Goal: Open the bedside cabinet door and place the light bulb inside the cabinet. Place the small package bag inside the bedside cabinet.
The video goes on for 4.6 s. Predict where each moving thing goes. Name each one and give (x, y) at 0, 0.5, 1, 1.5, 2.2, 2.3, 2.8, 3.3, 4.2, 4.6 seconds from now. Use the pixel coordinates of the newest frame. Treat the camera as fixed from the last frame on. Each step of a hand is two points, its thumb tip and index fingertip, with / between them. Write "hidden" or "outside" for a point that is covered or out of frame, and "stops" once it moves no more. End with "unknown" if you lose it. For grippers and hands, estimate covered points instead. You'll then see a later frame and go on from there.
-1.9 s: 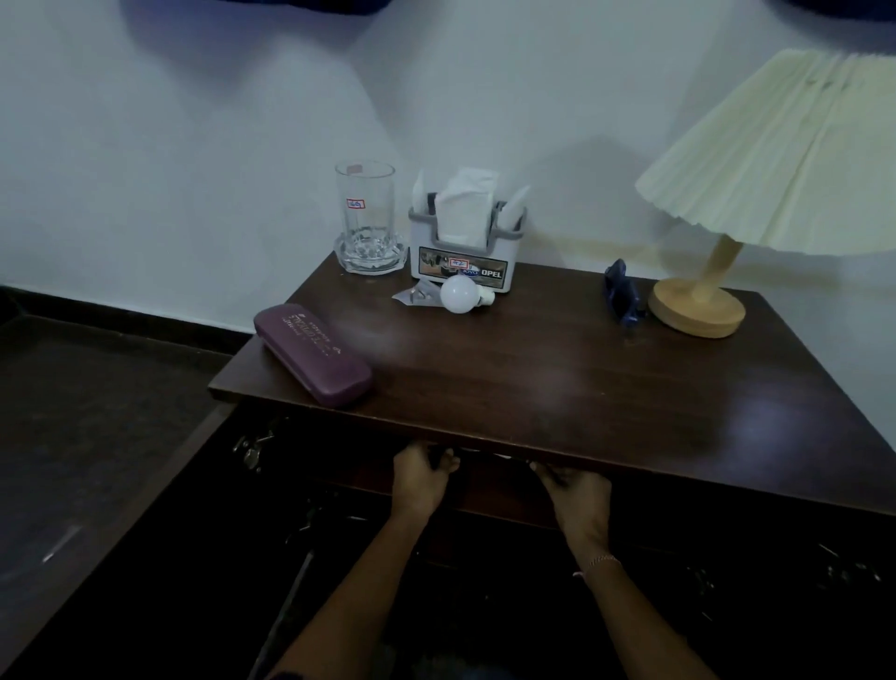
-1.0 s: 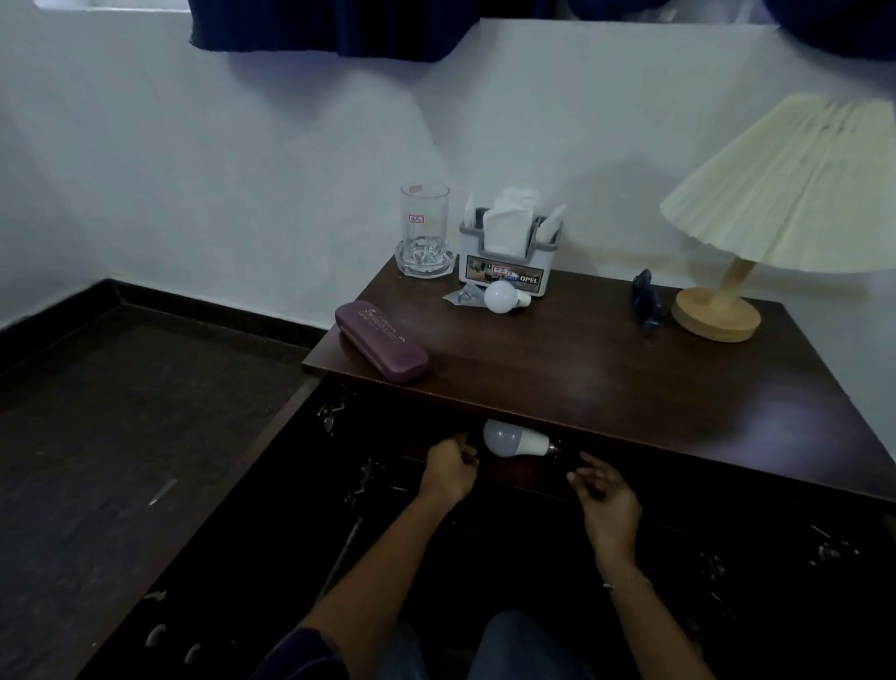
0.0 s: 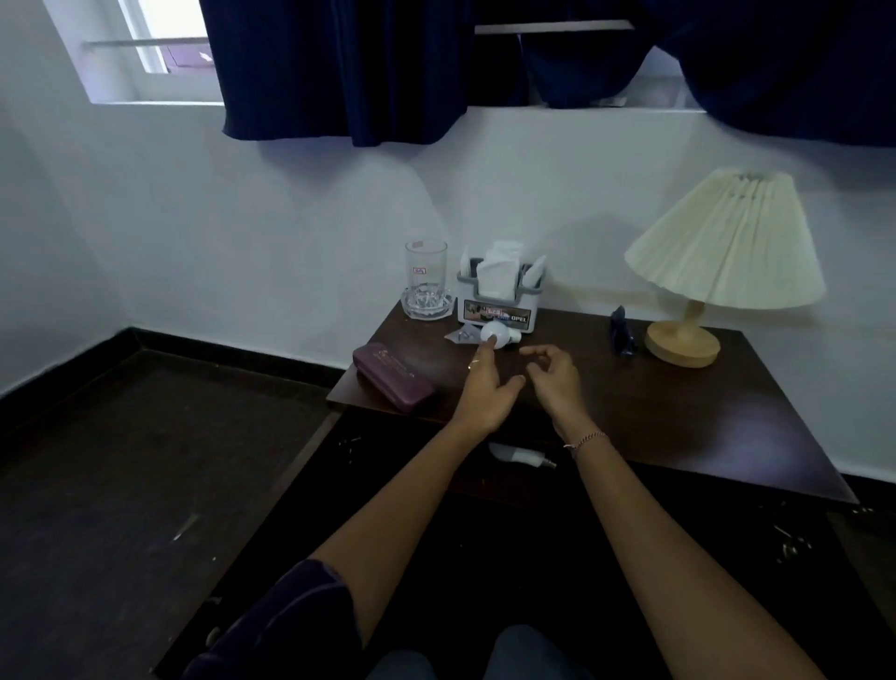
small white light bulb: (498, 334) (501, 336) (522, 384) (489, 448) (454, 483) (452, 479) (446, 453) (454, 458) stops
left hand: (517, 379)/(495, 339) (504, 350)/(480, 325) (516, 412)/(519, 370) (471, 484)/(476, 438) (438, 511)/(453, 473) (441, 499)/(457, 471) (442, 465)/(450, 452) (447, 461)/(458, 446) (477, 342)/(476, 332) (467, 329)/(467, 330)
right hand: (531, 368)/(519, 354) (520, 354)/(506, 345) (550, 400)/(536, 388) (524, 461)/(513, 452) (481, 497)/(471, 481) (478, 495)/(466, 476) (460, 481)/(446, 460) (471, 495)/(460, 471) (510, 352)/(496, 338) (493, 341)/(482, 330)

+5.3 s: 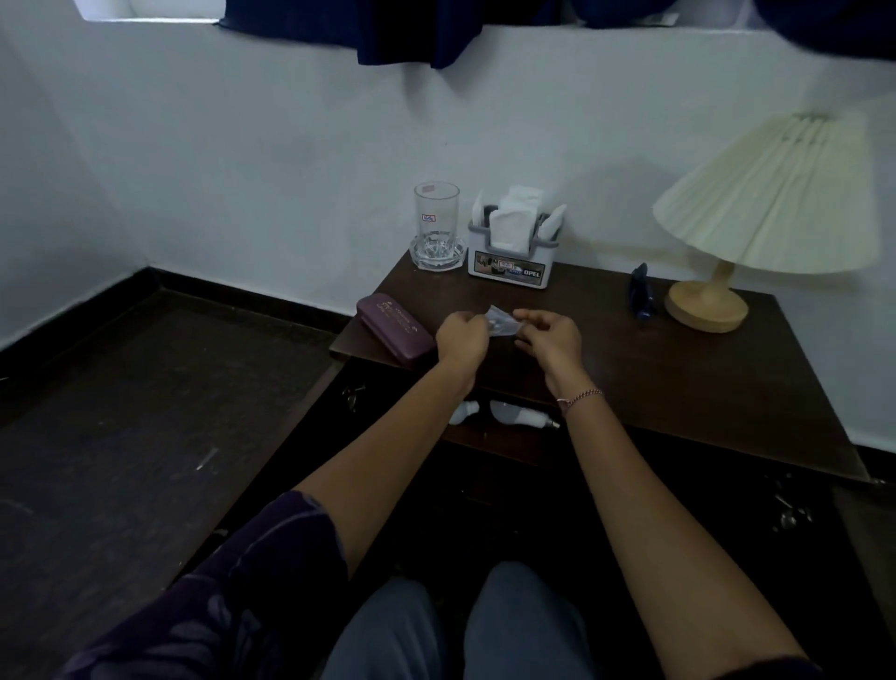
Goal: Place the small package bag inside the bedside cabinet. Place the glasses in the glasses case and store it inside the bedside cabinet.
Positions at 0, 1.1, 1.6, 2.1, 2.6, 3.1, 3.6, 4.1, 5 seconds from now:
small clear plastic bag: (503, 322) (514, 354) (527, 393) (562, 456) (599, 451) stops
purple glasses case: (395, 325) (395, 325) (395, 325) (395, 325) (395, 325) (395, 325) (395, 325) (462, 325) (532, 340)
left hand: (477, 325)/(491, 326) (496, 378)/(495, 355) (511, 402)/(504, 393) (546, 466)/(551, 455) (577, 445)/(579, 429) (537, 435)/(556, 437) (366, 303)/(361, 291) (488, 328)/(462, 320) (529, 362)/(527, 327)
right hand: (522, 327)/(513, 316) (539, 373)/(534, 358) (543, 408)/(539, 388) (577, 467)/(576, 453) (610, 467)/(617, 452) (610, 449)/(597, 441) (474, 375)/(462, 369) (493, 362)/(476, 336) (550, 357)/(553, 321)

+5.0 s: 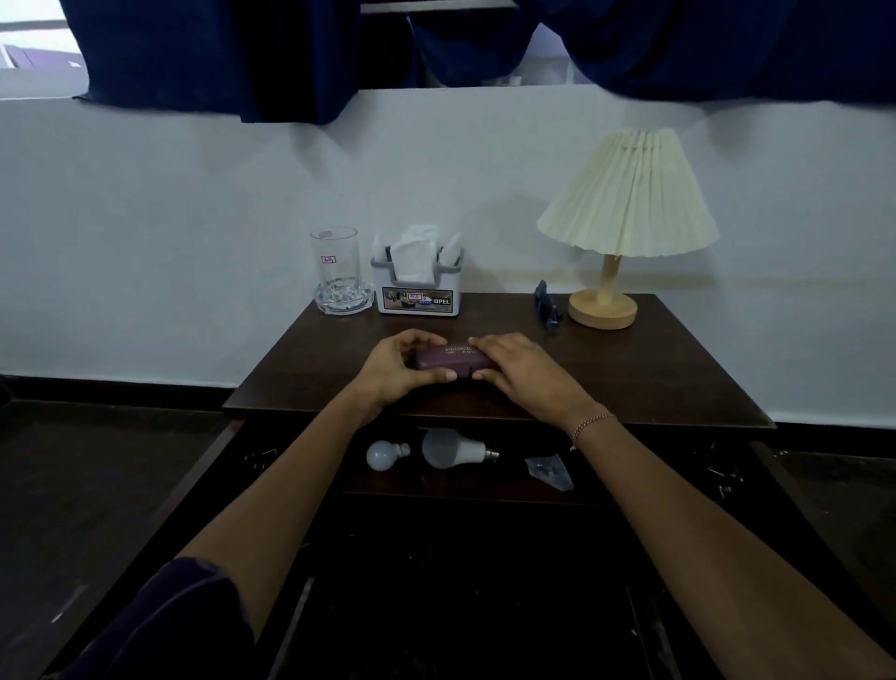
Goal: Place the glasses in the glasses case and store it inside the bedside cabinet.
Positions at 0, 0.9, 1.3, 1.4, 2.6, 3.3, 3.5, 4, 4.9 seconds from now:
purple glasses case: (454, 360) (465, 343) (469, 345) (469, 345) (464, 341) (468, 339) stops
blue glasses: (546, 307) (546, 307) (544, 300) (545, 301) (476, 330) (472, 353) (470, 353) (472, 346) hidden
left hand: (453, 380)/(445, 346) (442, 375)/(410, 301) (445, 377)/(423, 312) (446, 377)/(423, 312) (447, 376)/(425, 316) (446, 372)/(421, 320) (445, 370)/(422, 318) (437, 359)/(422, 317) (426, 340)/(426, 318)
right hand: (473, 372)/(470, 337) (489, 302)/(490, 307) (544, 307)/(558, 308) (546, 310)/(553, 312) (511, 350)/(507, 342) (479, 374)/(517, 305) (482, 384)/(523, 304) (498, 375)/(527, 308) (511, 357)/(517, 322)

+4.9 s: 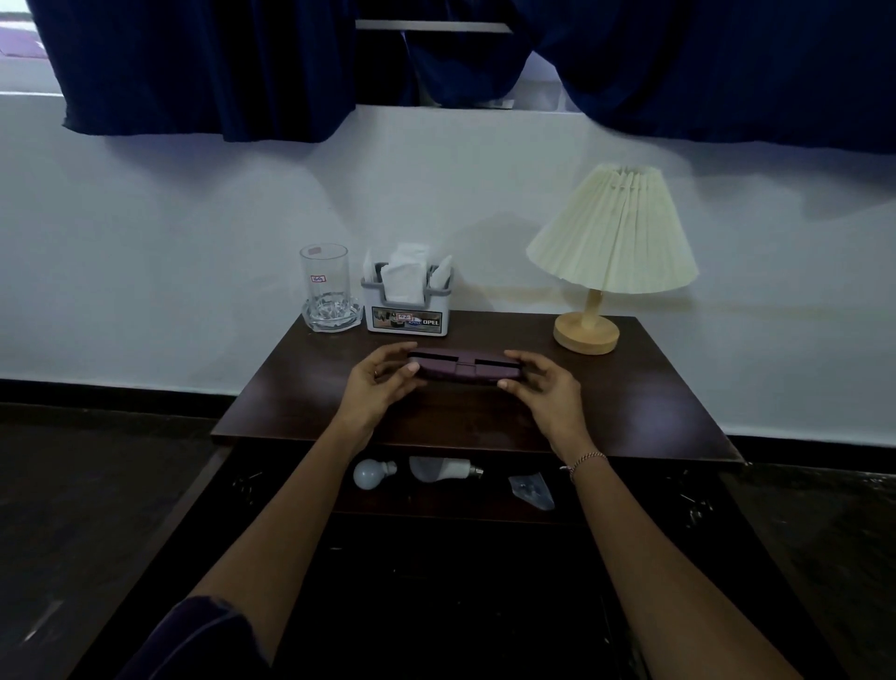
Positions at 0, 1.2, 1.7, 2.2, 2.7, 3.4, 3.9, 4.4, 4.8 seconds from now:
purple glasses case: (465, 367) (465, 368) (462, 375) (473, 413) (480, 461) (509, 519) (530, 511) (536, 496) (534, 486)
left hand: (417, 369)/(417, 346) (416, 367)/(416, 350) (424, 382)/(419, 362) (425, 429)/(417, 395) (427, 478)/(419, 441) (470, 534)/(464, 501) (488, 523)/(487, 501) (492, 507)/(493, 491) (493, 495)/(491, 474)
right hand: (499, 387)/(506, 352) (497, 384)/(504, 356) (504, 378)/(509, 359) (514, 425)/(519, 401) (526, 476)/(532, 446) (545, 542)/(548, 512) (563, 536)/(565, 505) (570, 521)/(571, 494) (566, 507)/(567, 480)

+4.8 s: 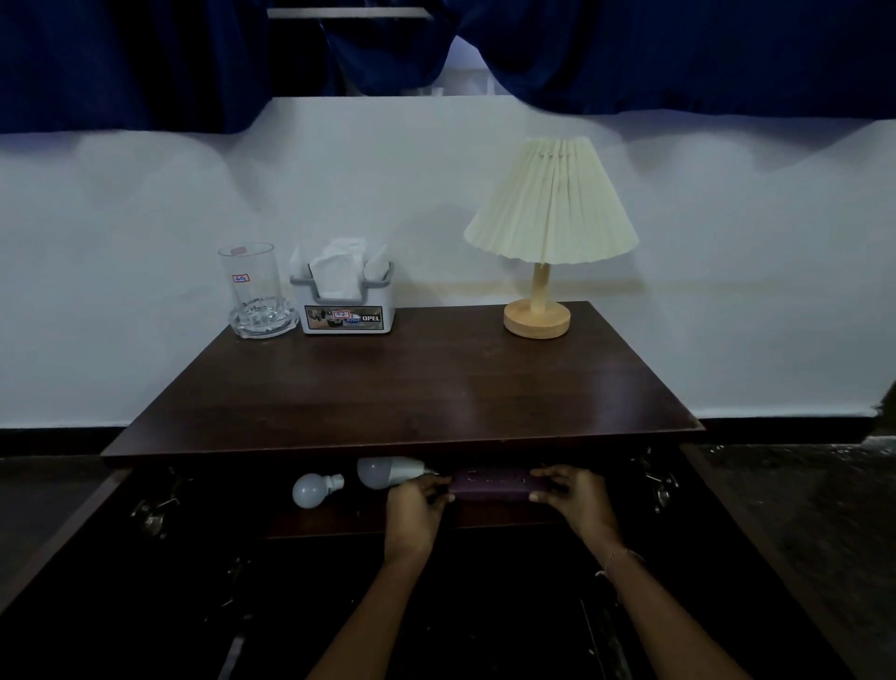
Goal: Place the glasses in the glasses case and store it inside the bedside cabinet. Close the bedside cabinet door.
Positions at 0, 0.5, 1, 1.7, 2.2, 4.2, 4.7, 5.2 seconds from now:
dark wooden cabinet door: (84, 589) (84, 589) (84, 589) (84, 589) (84, 589) (71, 669) (108, 654) (141, 641)
dark wooden cabinet door: (735, 575) (735, 575) (735, 575) (735, 575) (735, 575) (713, 623) (689, 622) (662, 601)
left hand: (450, 500)/(448, 477) (433, 489)/(450, 474) (459, 495)/(463, 472) (456, 472)/(460, 417) (268, 524)/(278, 412) outside outside outside
right hand: (530, 504)/(530, 475) (535, 505)/(529, 472) (524, 513)/(526, 456) (511, 479)/(512, 423) (576, 490)/(568, 434) outside outside outside

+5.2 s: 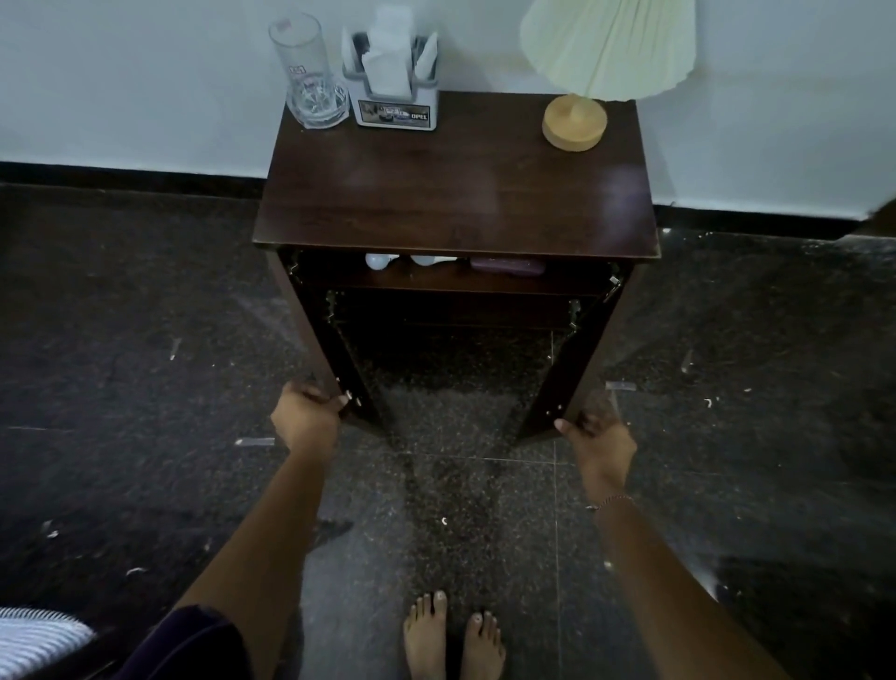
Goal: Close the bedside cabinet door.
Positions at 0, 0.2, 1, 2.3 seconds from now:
dark wooden cabinet door: (321, 344) (327, 340) (355, 304) (353, 281)
dark wooden cabinet door: (584, 351) (579, 345) (557, 314) (553, 285)
left hand: (342, 397)/(320, 396) (360, 385)/(348, 385) (398, 346)/(407, 348) (428, 280)/(434, 285)
right hand: (557, 423)/(583, 408) (542, 413)/(553, 402) (504, 368)/(501, 361) (479, 290)/(479, 287)

